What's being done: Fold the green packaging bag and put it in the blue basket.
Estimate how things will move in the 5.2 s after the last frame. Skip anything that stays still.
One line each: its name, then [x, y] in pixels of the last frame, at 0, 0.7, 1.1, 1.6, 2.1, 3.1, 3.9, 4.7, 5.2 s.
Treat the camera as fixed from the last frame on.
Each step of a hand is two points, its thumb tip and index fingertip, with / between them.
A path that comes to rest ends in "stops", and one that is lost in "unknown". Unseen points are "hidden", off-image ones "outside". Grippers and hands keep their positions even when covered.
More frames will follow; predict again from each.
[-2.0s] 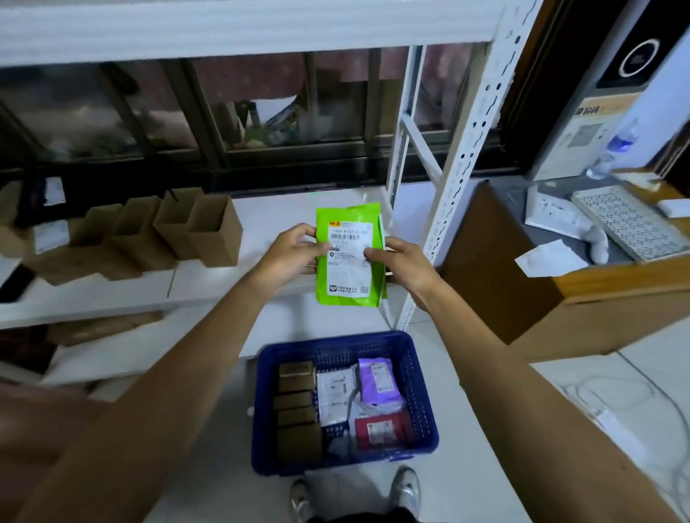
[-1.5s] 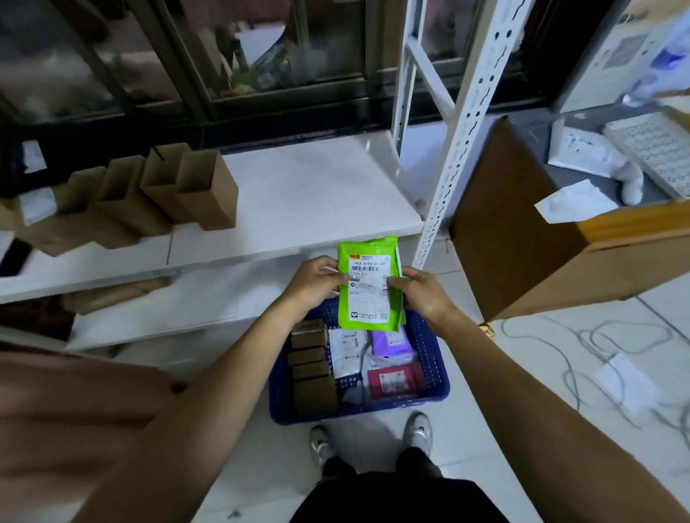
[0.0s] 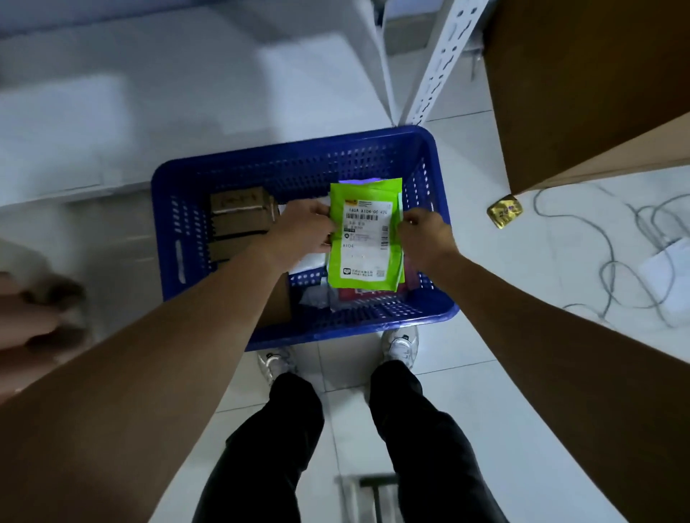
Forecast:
green packaging bag: [365, 235] [363, 239] [368, 242] [367, 220] [370, 203] [369, 194] [357, 197] [362, 197] [362, 192]
left hand: [335, 229]/[340, 225] [345, 237]/[351, 236] [351, 237]/[354, 238] [355, 217]/[354, 217] [355, 198]/[348, 196] [369, 201]/[366, 182] [365, 217]/[359, 195] [349, 225]/[352, 194] [337, 211]/[335, 183]
right hand: [406, 224]/[393, 224] [396, 231]/[391, 236] [390, 237]/[388, 239] [385, 214]/[385, 214] [388, 200]/[392, 196] [377, 196]/[385, 179] [374, 207]/[382, 190] [375, 204]/[383, 181] [380, 204]/[383, 195]

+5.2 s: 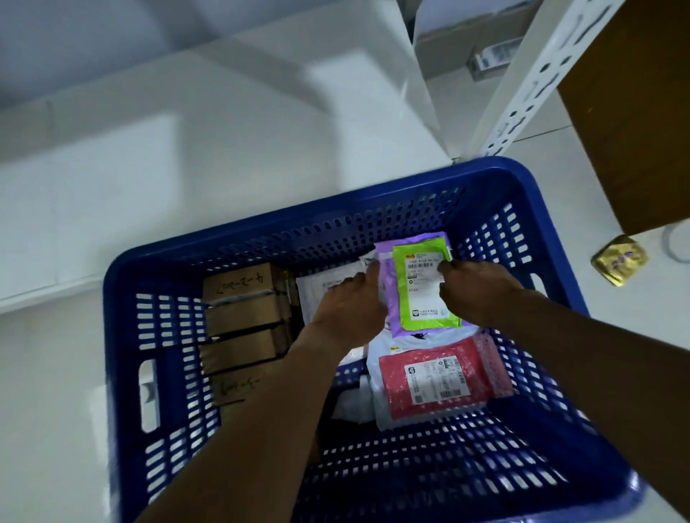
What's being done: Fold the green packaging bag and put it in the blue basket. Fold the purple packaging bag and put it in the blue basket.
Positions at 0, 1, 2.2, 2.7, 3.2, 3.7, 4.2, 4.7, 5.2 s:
left hand: [380, 298]/[373, 256] [339, 222]/[342, 247] unknown
right hand: [444, 281]/[445, 266] [411, 185]/[438, 215] unknown

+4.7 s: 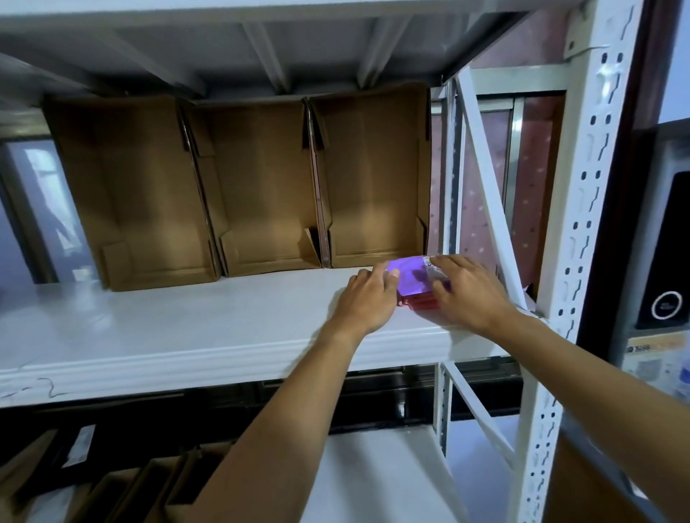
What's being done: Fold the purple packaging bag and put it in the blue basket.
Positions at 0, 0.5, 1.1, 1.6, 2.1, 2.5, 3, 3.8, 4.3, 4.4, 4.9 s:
purple packaging bag: [431, 273] [438, 274] [436, 272] [417, 278] [371, 298] [344, 307] [310, 314] [317, 310] [298, 316] [296, 311] [303, 310]
left hand: [394, 270]/[388, 260] [394, 279]/[401, 270] [397, 286]/[409, 281] [380, 293]/[387, 298] [330, 306]/[336, 310] [291, 317]/[298, 317] [235, 334]/[266, 327] [319, 302]/[314, 302] [283, 296]/[294, 304] [268, 291]/[285, 298] [270, 293]/[286, 302]
right hand: [435, 281]/[434, 262] [438, 289]/[421, 275] [428, 286]/[417, 280] [438, 277]/[432, 263] [415, 300]/[427, 292] [408, 299]/[423, 294] [408, 306]/[423, 285] [411, 303]/[426, 287] [318, 333]/[303, 324] [313, 327]/[306, 320] [335, 320]/[315, 320]

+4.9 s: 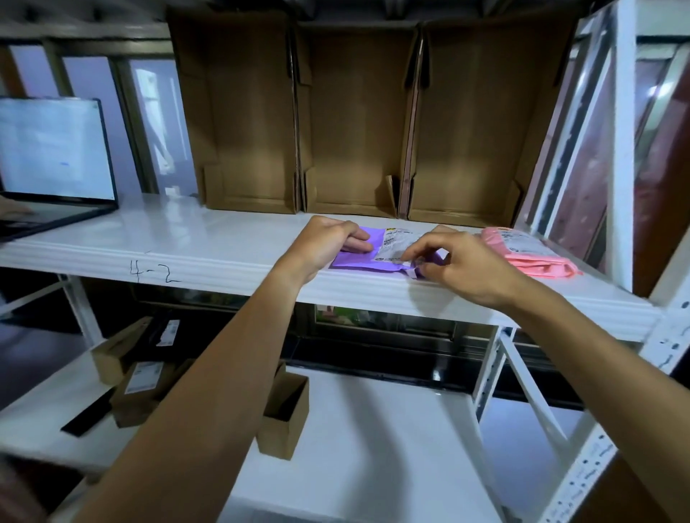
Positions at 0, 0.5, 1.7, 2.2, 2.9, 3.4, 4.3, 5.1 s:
purple packaging bag: [385, 250] [392, 247] [393, 233] [402, 242] [409, 251] [405, 247] [419, 244] [409, 249]
left hand: [355, 228]/[368, 240] [383, 221]/[384, 237] [389, 227]/[399, 230] [390, 239]/[383, 246] [415, 251]/[400, 247] [404, 248]/[399, 246] [408, 239]/[400, 238] [407, 253]/[401, 263]
right hand: [418, 264]/[400, 259] [415, 258]/[411, 255] [412, 244]/[406, 225] [421, 240]/[416, 244] [421, 249]/[415, 240] [435, 240]/[424, 242] [443, 237]/[432, 241] [426, 261]/[428, 257]

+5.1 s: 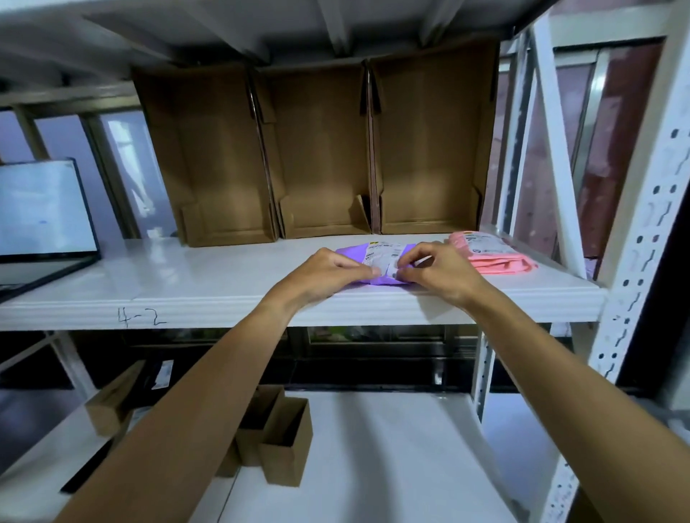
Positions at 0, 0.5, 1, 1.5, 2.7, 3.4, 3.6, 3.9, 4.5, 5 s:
purple packaging bag: [379, 263] [373, 261] [368, 264] stops
left hand: [377, 267]/[374, 277] [377, 267]/[369, 249] [382, 271]/[367, 254] [370, 267]/[366, 273] [366, 263]/[362, 248] [347, 260]/[331, 251] [347, 261]/[334, 250] [341, 248]/[339, 244] [371, 259]/[376, 243] [367, 263]/[361, 256]
right hand: [397, 272]/[398, 268] [391, 273]/[391, 269] [368, 237]/[369, 234] [372, 252]/[372, 243] [371, 251]/[369, 247] [376, 253]/[387, 244] [379, 253]/[383, 243] [384, 235]/[388, 236] [372, 257]/[367, 240] [377, 250]/[375, 243]

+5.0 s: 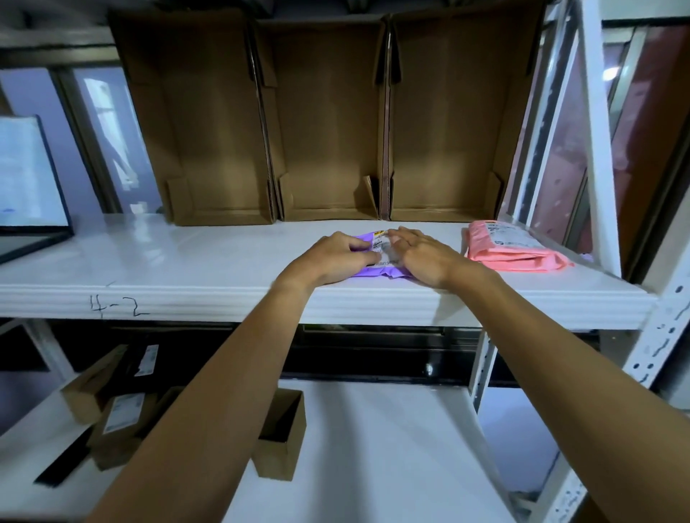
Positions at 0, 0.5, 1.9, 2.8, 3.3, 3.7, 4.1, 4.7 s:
left hand: [381, 251]/[373, 243] [380, 244]/[373, 243] [391, 239]/[388, 237] [383, 243]/[385, 232] [381, 247]/[368, 237] [370, 251]/[350, 239] [364, 251]/[342, 237] [351, 246]/[328, 251]
right hand: [393, 237]/[389, 229] [393, 234]/[385, 226] [392, 231]/[390, 236] [390, 233]/[380, 226] [382, 250]/[385, 233] [385, 255]/[388, 242] [387, 255]/[387, 242] [397, 245]/[399, 238]

